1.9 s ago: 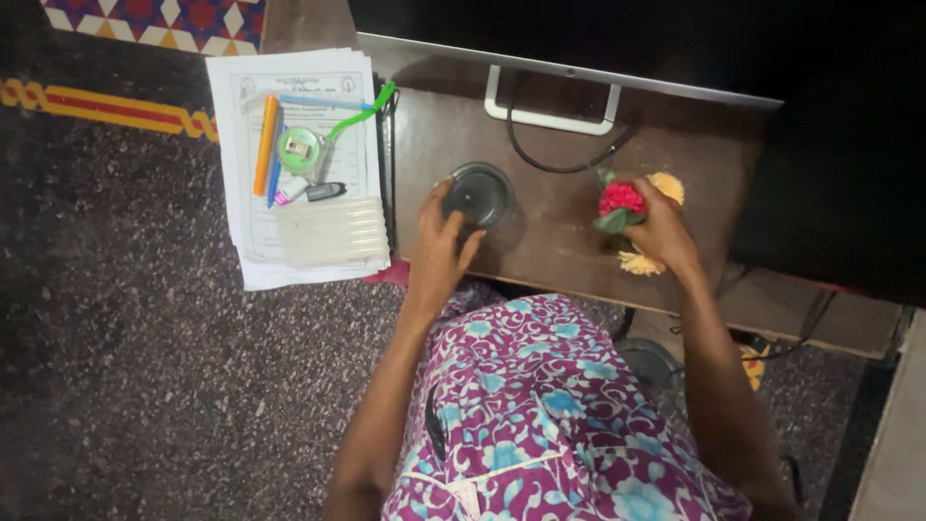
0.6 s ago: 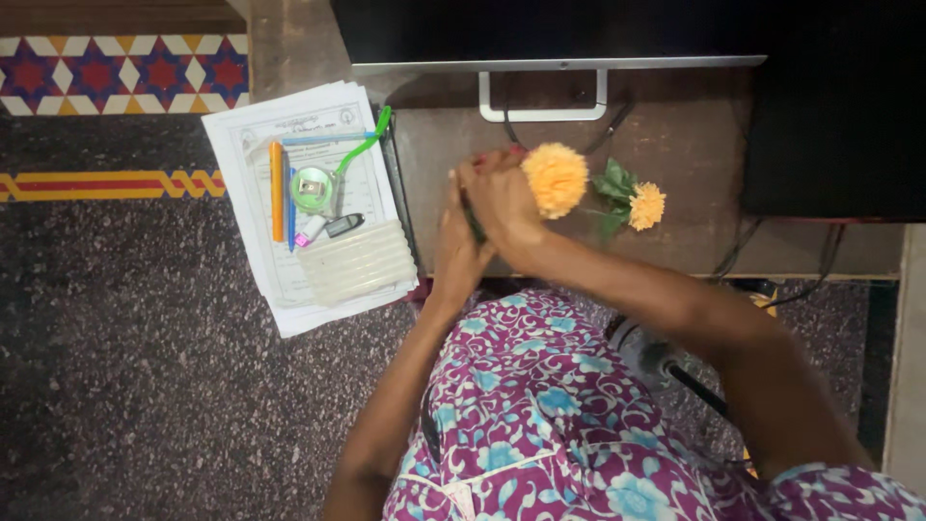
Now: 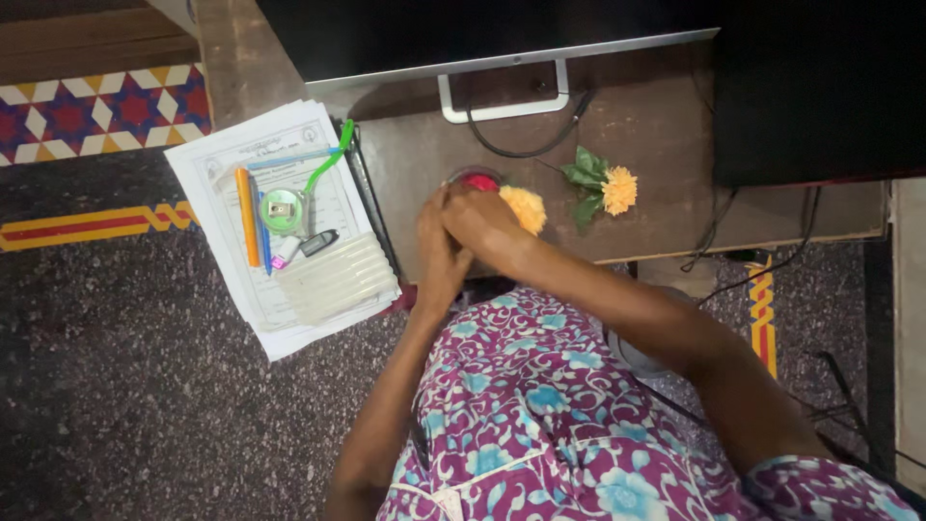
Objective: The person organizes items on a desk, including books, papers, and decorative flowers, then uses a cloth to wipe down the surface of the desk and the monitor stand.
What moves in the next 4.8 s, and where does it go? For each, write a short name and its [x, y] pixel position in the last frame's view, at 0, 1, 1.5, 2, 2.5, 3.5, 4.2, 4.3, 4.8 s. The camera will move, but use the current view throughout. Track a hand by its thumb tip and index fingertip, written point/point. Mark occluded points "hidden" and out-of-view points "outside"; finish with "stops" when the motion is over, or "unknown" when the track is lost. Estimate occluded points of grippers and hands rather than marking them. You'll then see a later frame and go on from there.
small dark vase: [473, 182] [507, 176] [557, 187] [583, 190] [738, 185] hidden hidden hidden hidden
red and orange flower bunch: [509, 203] [533, 193] [582, 209] [603, 207] [767, 219] hidden hidden hidden hidden
orange flower with green leaves: [611, 188] [639, 157] [625, 145] [608, 155] [788, 142] hidden hidden hidden hidden
black neckband earphones: [527, 142] [527, 142] [527, 142] [527, 142] [543, 138] [562, 134] [574, 182] [570, 184] [559, 167]
left hand: [475, 237]/[442, 187] [507, 214]/[481, 162] [568, 210]/[548, 144] [585, 204]/[586, 158] [712, 200]/[743, 163] [548, 153]/[542, 128] [551, 222]/[564, 208] [546, 232]/[556, 222] [542, 220]/[539, 195]
right hand: [464, 225]/[457, 200] [639, 176]/[646, 157] [582, 178]/[579, 165] [606, 236]/[590, 163] [732, 212]/[810, 181] [815, 217]/[862, 194] [772, 169]/[780, 149] [666, 124]/[671, 107] [606, 147]/[607, 136]

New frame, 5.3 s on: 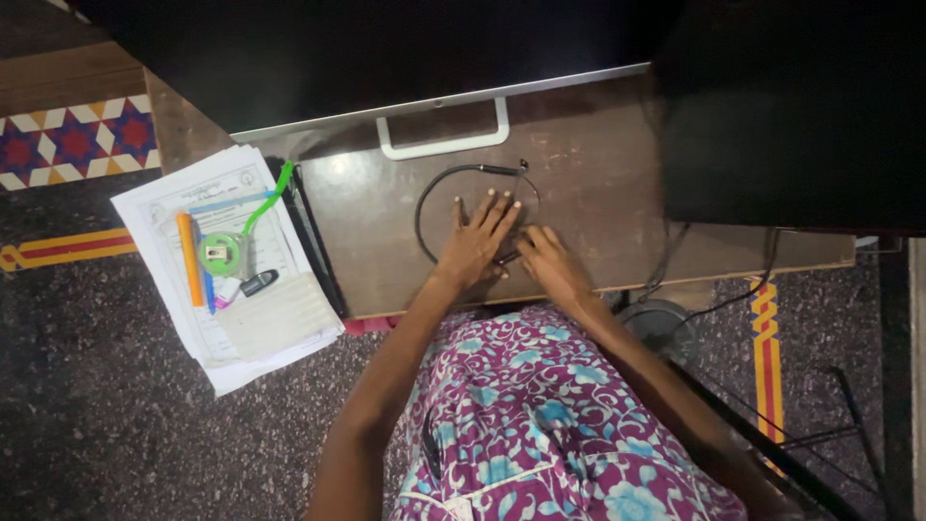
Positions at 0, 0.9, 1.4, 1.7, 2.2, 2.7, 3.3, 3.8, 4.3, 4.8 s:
black neckband earphones: [463, 214] [460, 205] [464, 207] [459, 212] [475, 286] [496, 320] [495, 378] [449, 337] hidden hidden
red cloth: [359, 327] [359, 327] [359, 327] [359, 327] [359, 327] [359, 327] [359, 327] [317, 348] [297, 362] [274, 405]
pink cloth: [379, 324] [379, 324] [379, 324] [379, 324] [379, 324] [379, 324] [379, 324] [371, 334] [340, 354] [369, 421]
left hand: [498, 276]/[511, 208] [491, 247]/[499, 238] [486, 258]/[492, 248] [486, 265]/[494, 252] [496, 340]/[509, 320] [517, 363]/[515, 352] [492, 333]/[492, 337] [379, 303]/[367, 303] [316, 368]/[306, 353] [320, 429]/[305, 398]
right hand: [524, 267]/[518, 239] [521, 263]/[515, 228] [525, 254]/[527, 232] [495, 295]/[504, 240] [493, 360]/[512, 315] [533, 361]/[538, 334] [499, 377]/[496, 357] [446, 315]/[448, 316] [367, 266]/[374, 257] [359, 386]/[342, 358]

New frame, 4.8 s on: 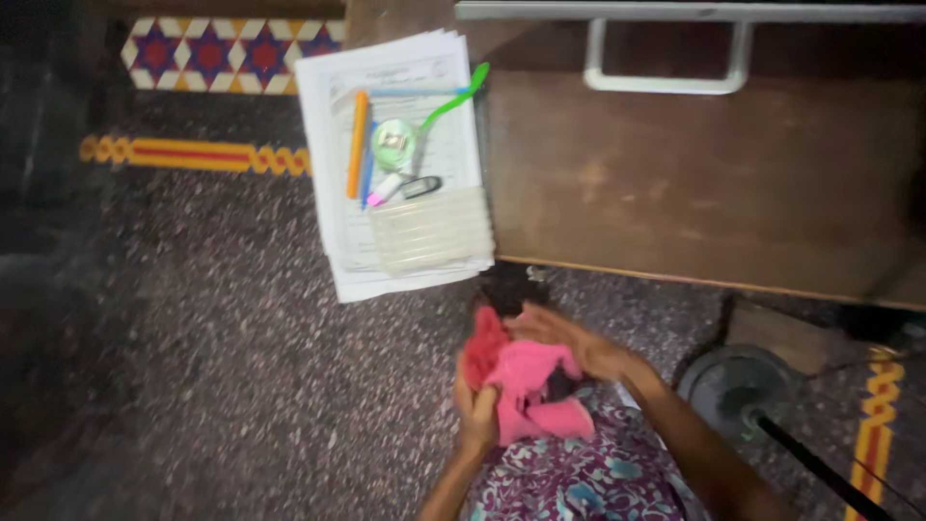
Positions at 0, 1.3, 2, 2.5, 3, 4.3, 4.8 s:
red cloth: [485, 347] [798, 332] [923, 144] [875, 163] outside outside outside
pink cloth: [538, 391] outside stops
left hand: [494, 385]/[478, 349] [588, 161]/[552, 131] [679, 158]/[680, 137] [664, 217]/[653, 204] [768, 148]/[746, 183] outside outside
right hand: [552, 352]/[526, 318] [849, 281]/[830, 256] [846, 253]/[866, 210] [785, 288]/[783, 256] outside outside outside

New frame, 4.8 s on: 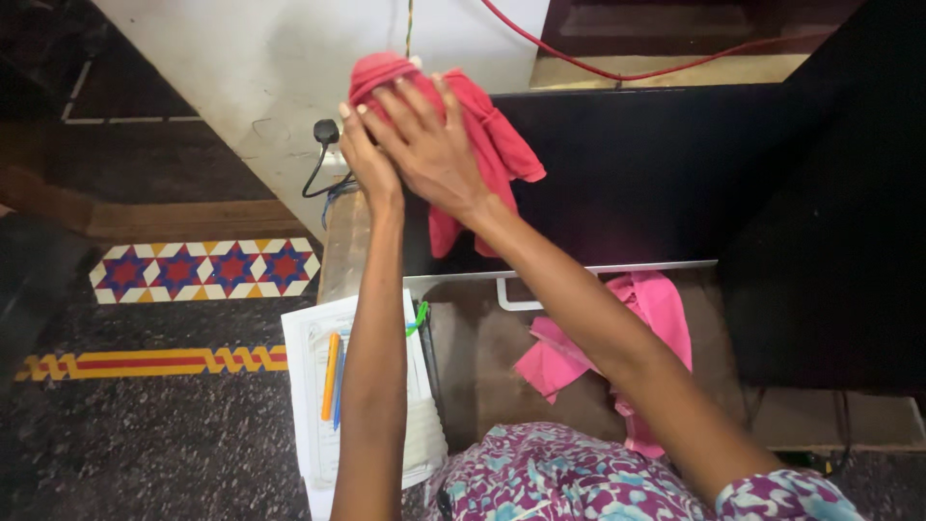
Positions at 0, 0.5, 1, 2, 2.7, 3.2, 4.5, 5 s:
red cloth: [456, 145] [493, 149] [605, 142] [746, 183] [646, 165] [514, 159] [601, 269] [607, 292]
left hand: [343, 108]/[372, 91] [356, 97]/[370, 127] [353, 93]/[369, 127] [347, 84]/[365, 123] [397, 165]/[384, 146] [383, 197]/[393, 177] [467, 280]/[448, 265] [523, 340]/[514, 306]
right hand: [387, 145]/[373, 101] [423, 123]/[417, 84] [543, 84]/[560, 71] [786, 141]/[834, 126] [595, 147]/[616, 120] [453, 154]/[431, 128] [575, 292]/[560, 268] [558, 258]/[564, 242]

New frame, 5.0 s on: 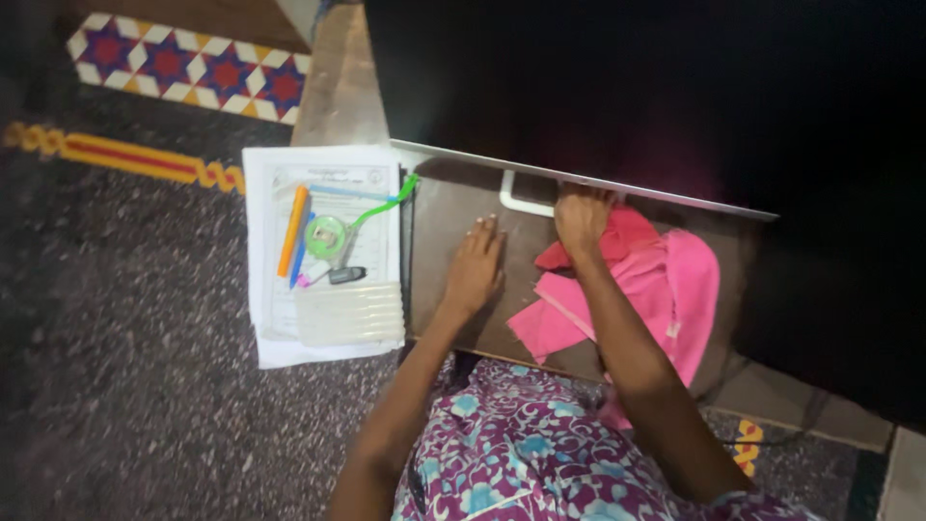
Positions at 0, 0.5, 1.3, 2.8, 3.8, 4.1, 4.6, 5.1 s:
red cloth: [605, 236] [585, 229] [614, 242] [656, 252] [733, 216] [697, 233] [695, 267] [687, 246]
pink cloth: [644, 304] [644, 304] [644, 304] [644, 304] [644, 304] [644, 304] [644, 304] [607, 360]
left hand: [496, 267]/[495, 228] [512, 232]/[504, 192] [522, 205]/[505, 180] [525, 206]/[508, 166] [525, 209]/[506, 175] [520, 210]/[503, 176] [518, 215]/[508, 184] [599, 367]/[619, 345]
right hand: [562, 184]/[574, 167] [541, 219]/[537, 191] [566, 216]/[589, 195] [649, 211]/[677, 198] [695, 154]/[716, 142] [685, 188]/[711, 175] [684, 210]/[711, 198] [639, 213]/[648, 196]

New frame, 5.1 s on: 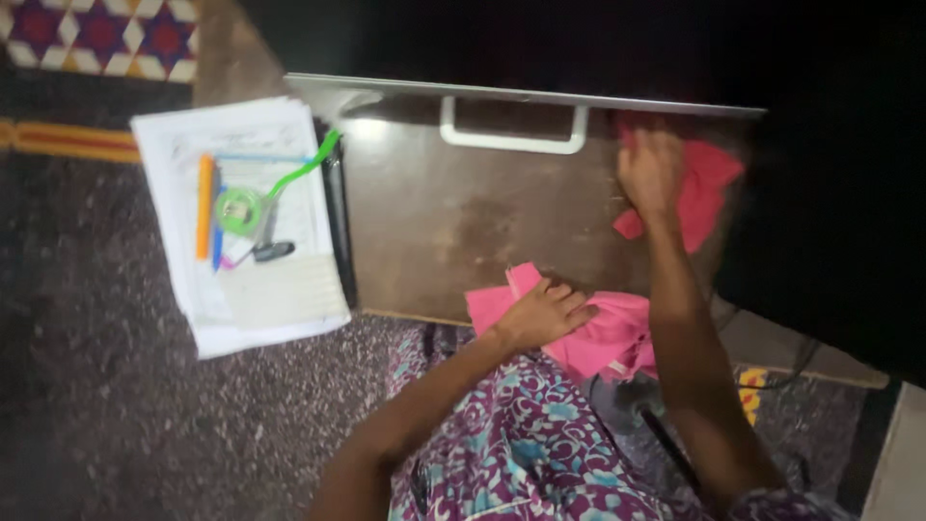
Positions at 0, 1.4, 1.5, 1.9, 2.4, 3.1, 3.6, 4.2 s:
red cloth: [684, 185] [603, 194] [597, 194] [584, 201] [697, 187] [513, 188] [458, 83] [450, 66]
pink cloth: [576, 327] [374, 331] stops
stack of papers with stationery: [243, 224] [243, 224] [243, 224] [243, 224] [243, 224] [243, 224] [243, 224] [265, 173]
left hand: [573, 332]/[596, 307] [594, 286]/[602, 253] [574, 281]/[576, 246] [486, 257]/[483, 234] [467, 259]/[467, 230] [445, 305]/[462, 271] [324, 288]/[331, 277] [285, 261]/[288, 251]

